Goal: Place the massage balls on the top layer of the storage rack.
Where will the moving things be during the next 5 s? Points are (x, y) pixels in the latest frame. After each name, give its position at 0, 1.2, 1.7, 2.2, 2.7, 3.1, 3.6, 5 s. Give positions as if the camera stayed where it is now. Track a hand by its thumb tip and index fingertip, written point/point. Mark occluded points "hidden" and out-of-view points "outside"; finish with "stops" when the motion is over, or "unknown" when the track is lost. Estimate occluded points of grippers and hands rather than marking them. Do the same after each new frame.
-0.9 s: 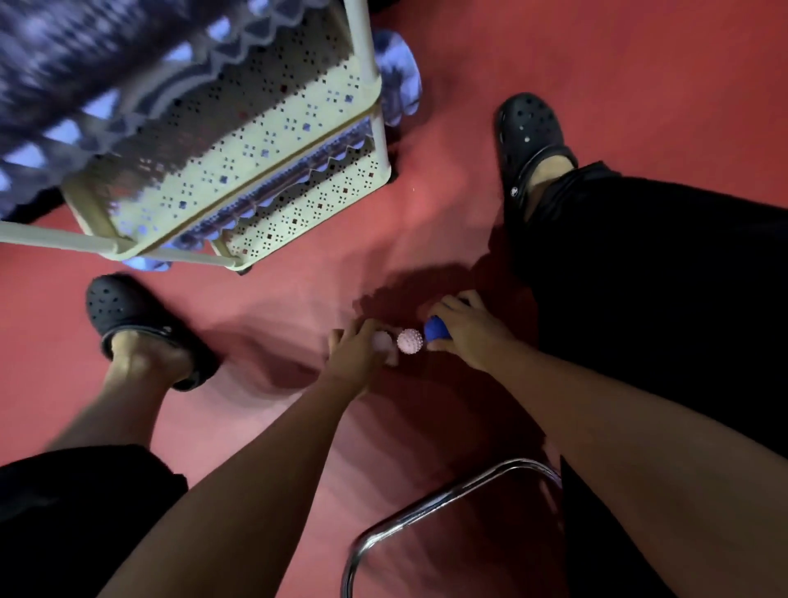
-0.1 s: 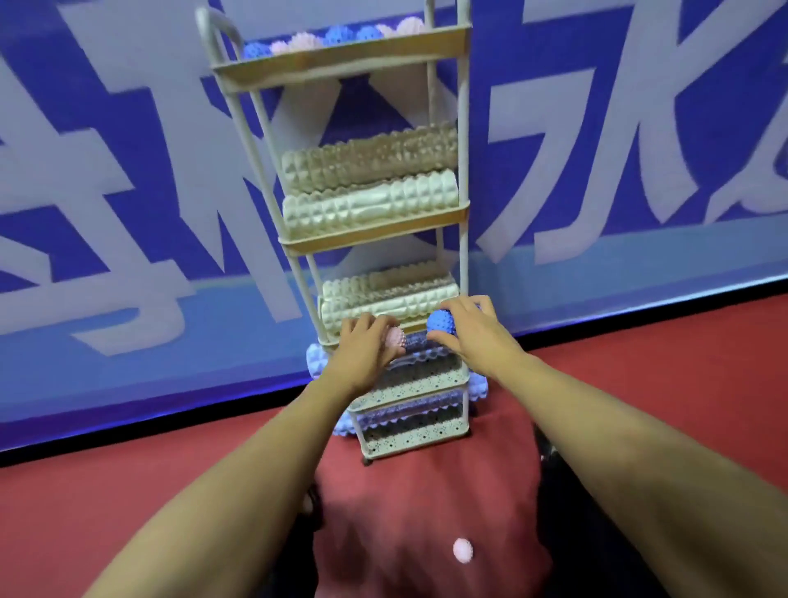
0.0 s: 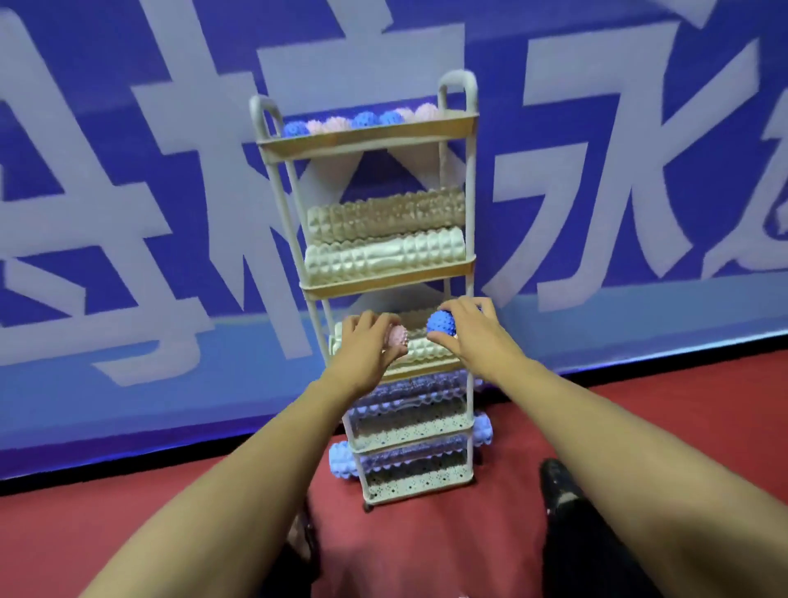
pink spiky massage ball: (396, 337) (321, 83) (314, 85) (327, 71) (346, 95) (345, 112) (345, 112) hidden
blue spiky massage ball: (441, 324) (388, 100) (404, 106) (381, 76) (370, 111) (372, 117) stops
left hand: (405, 345)/(398, 321) (337, 92)/(321, 88) (328, 92)/(315, 87) (341, 79)/(325, 65) (356, 100)/(345, 91) (341, 93)/(339, 105) (345, 114)/(335, 101) outside
right hand: (430, 332)/(442, 311) (376, 103)/(394, 93) (390, 104)/(393, 91) (374, 83)/(376, 63) (365, 95)/(376, 101) (360, 92)/(371, 97) (362, 118)/(364, 98) outside/(468, 590)

